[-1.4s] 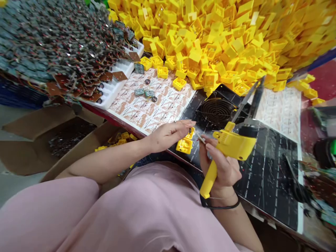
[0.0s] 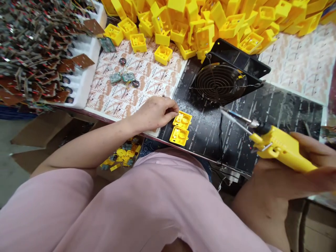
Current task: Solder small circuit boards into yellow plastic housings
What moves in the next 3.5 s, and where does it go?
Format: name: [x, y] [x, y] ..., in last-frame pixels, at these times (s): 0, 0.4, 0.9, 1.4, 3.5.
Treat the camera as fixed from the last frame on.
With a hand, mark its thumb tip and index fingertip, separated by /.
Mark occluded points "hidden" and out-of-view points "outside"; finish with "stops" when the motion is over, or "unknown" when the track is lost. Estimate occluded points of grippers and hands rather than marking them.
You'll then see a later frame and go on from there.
yellow soldering gun: [281, 146] [226, 148] [219, 145] [229, 144] [235, 144]
left hand: [175, 113]/[176, 114] [174, 113]/[173, 113] [174, 113]/[173, 113] [175, 114]/[177, 104] [175, 116]/[173, 119]
right hand: outside/[308, 142] [214, 148]/[228, 144] [209, 146]/[217, 149] [220, 142]/[234, 135] [224, 147]/[246, 134]

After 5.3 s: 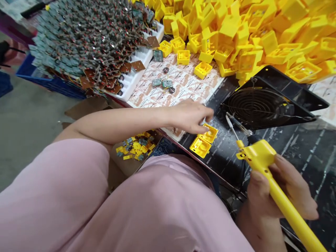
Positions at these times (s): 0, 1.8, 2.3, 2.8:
yellow soldering gun: [262, 162] hidden [232, 179] [251, 181]
left hand: [199, 124]/[200, 122] [194, 131]/[190, 131] [196, 130]/[190, 132] [195, 132]/[193, 129]

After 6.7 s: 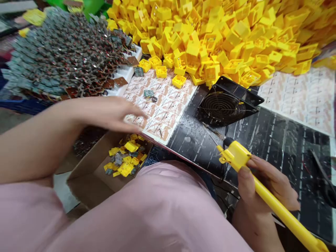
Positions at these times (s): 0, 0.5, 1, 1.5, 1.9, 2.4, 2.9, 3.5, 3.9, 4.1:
yellow soldering gun: [242, 162] [223, 147] [207, 134] [194, 123] [212, 130] [209, 127] [209, 130] [202, 118] [223, 123] [223, 129]
yellow plastic housing: [178, 82] [174, 88] [174, 130] [167, 128] [169, 133] [171, 135] [176, 138] [182, 143] stops
yellow plastic housing: hidden hidden [185, 129] [183, 125] [189, 139] [193, 140] [195, 139] [184, 127] stops
yellow plastic housing: hidden [184, 77] [189, 104] [189, 104] [189, 104] [189, 104] [189, 104] [189, 104] [192, 105] [190, 110]

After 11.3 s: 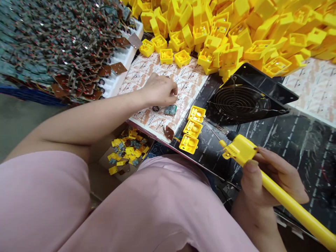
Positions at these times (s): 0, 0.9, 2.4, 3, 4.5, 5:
yellow soldering gun: [246, 155] [230, 165] [244, 161] [242, 155] hidden [231, 156]
left hand: [173, 97]/[172, 97] [181, 126]/[180, 129] [177, 107]/[178, 110] [184, 118]/[185, 121] [185, 123]/[182, 124] [185, 122]/[181, 123]
right hand: [240, 158]/[263, 150] [225, 171]/[230, 168] [235, 167]/[260, 159] [235, 158]/[265, 148] unknown

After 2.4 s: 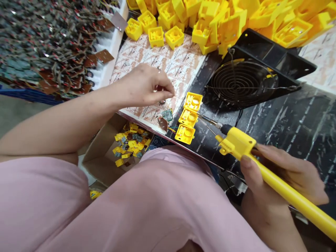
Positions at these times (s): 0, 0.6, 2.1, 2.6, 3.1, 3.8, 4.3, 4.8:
yellow soldering gun: [243, 149] [241, 143] hidden [228, 144] [232, 146] [249, 149] [263, 151] [254, 151]
yellow plastic housing: [193, 102] [193, 102] [193, 102] [193, 102] [193, 102] [193, 102] [202, 90] [184, 105]
left hand: [169, 95]/[172, 98] [179, 106]/[180, 110] [181, 112]/[177, 114] [180, 111]/[177, 112] [180, 111]/[177, 112] [179, 111]/[176, 113] [194, 84]/[198, 80] [123, 62]/[122, 56]
right hand: [233, 155]/[260, 147] [233, 146]/[267, 134] unknown

